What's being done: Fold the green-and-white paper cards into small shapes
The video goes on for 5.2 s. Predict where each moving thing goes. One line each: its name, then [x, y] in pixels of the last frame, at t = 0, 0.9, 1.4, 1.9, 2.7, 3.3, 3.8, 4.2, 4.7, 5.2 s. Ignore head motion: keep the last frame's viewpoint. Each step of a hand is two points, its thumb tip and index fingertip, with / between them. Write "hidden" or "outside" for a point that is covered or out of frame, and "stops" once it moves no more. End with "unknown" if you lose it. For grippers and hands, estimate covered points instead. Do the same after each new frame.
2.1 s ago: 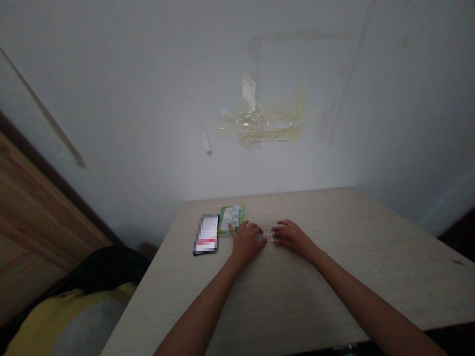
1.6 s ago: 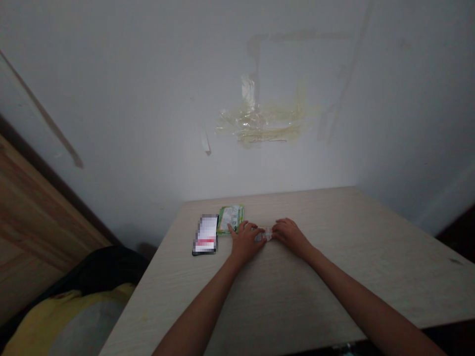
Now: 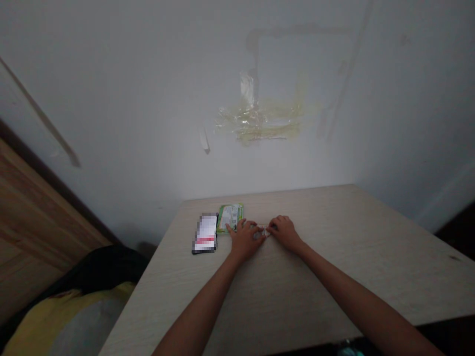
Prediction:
right hand: [268, 228]/[270, 227] [269, 227]/[269, 226] [274, 238]/[266, 236] [274, 241]/[267, 238] [274, 242]/[266, 238] [274, 242]/[265, 238] stops

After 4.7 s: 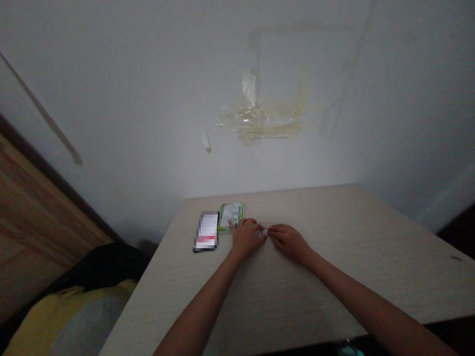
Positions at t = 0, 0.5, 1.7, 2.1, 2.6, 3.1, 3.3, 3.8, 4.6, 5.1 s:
right hand: [273, 237]/[266, 233] [273, 237]/[266, 234] [276, 240]/[268, 237] [275, 243]/[268, 243] [273, 244]/[270, 246] [275, 238]/[270, 239] stops

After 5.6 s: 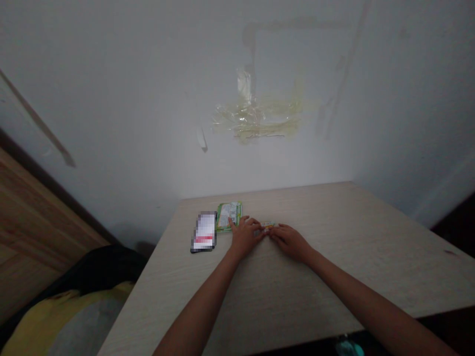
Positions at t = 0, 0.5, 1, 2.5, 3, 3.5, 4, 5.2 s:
right hand: [273, 237]/[266, 236] [275, 234]/[271, 231] [280, 228]/[276, 225] [277, 226]/[276, 225] [277, 221]/[275, 220] [277, 222]/[274, 222] [277, 224]/[273, 224] [277, 227]/[273, 227]

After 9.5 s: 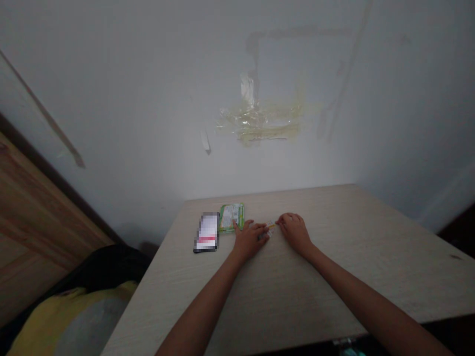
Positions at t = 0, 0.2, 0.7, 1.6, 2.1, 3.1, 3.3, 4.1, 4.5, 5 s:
right hand: [282, 222]/[279, 223] [282, 223]/[279, 223] [280, 227]/[276, 227] [278, 237]/[274, 236] [279, 233]/[275, 232] [281, 226]/[277, 225] [280, 229]/[275, 228] [278, 237]/[274, 237] [281, 231]/[274, 228] [279, 235]/[271, 232]

